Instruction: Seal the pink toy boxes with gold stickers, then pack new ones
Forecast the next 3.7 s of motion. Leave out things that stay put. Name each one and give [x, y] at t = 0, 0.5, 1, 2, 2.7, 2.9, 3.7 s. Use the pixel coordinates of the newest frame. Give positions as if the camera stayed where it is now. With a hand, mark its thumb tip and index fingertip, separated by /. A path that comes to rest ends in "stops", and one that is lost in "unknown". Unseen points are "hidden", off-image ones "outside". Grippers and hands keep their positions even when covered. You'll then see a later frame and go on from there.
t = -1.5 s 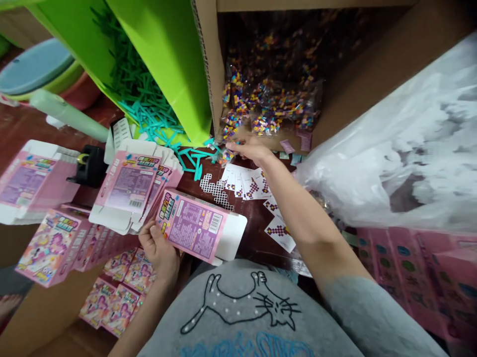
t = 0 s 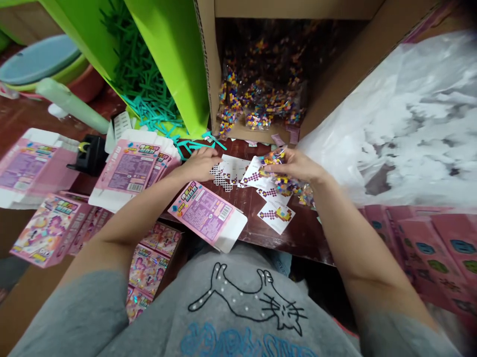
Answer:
pink toy box with open flap: [207, 214] [207, 214] [207, 214] [158, 256] [189, 245] [204, 233] [205, 197]
clear bag of colorful blocks: [273, 162] [275, 156] [248, 167] [231, 205] [240, 222] [254, 215] [188, 170]
white pattern card: [248, 177] [246, 177] [243, 176] [218, 205] [222, 214] [233, 209] [177, 164]
white plastic grid plate: [222, 178] [222, 178] [222, 178] [207, 188] [208, 202] [215, 197] hidden
left hand: [218, 178]/[226, 163] [250, 161]/[245, 170] [238, 158]/[239, 168] [168, 241]/[168, 235] [188, 244]/[192, 227] [203, 233]/[205, 215] [199, 209]/[189, 194]
right hand: [263, 170]/[265, 164] [273, 149]/[274, 149] [249, 170]/[246, 164] [211, 201]/[212, 180] [217, 219]/[208, 189] [225, 213]/[216, 190] [182, 184]/[165, 151]

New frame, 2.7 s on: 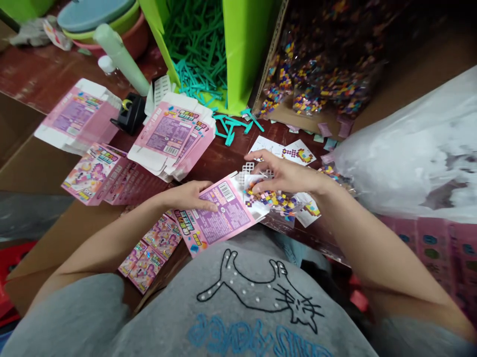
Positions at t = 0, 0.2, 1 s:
pink toy box with open flap: [216, 213] [233, 204] [240, 171]
clear bag of colorful blocks: [276, 200] [296, 195] [245, 129]
white pattern card: [257, 189] [272, 185] [232, 116]
white plastic grid plate: [250, 172] [260, 166] hidden
left hand: [217, 211]/[219, 198] [234, 204]/[235, 189] [234, 180]/[222, 165]
right hand: [253, 192]/[245, 163] [262, 188]/[256, 164] [234, 144]/[224, 104]

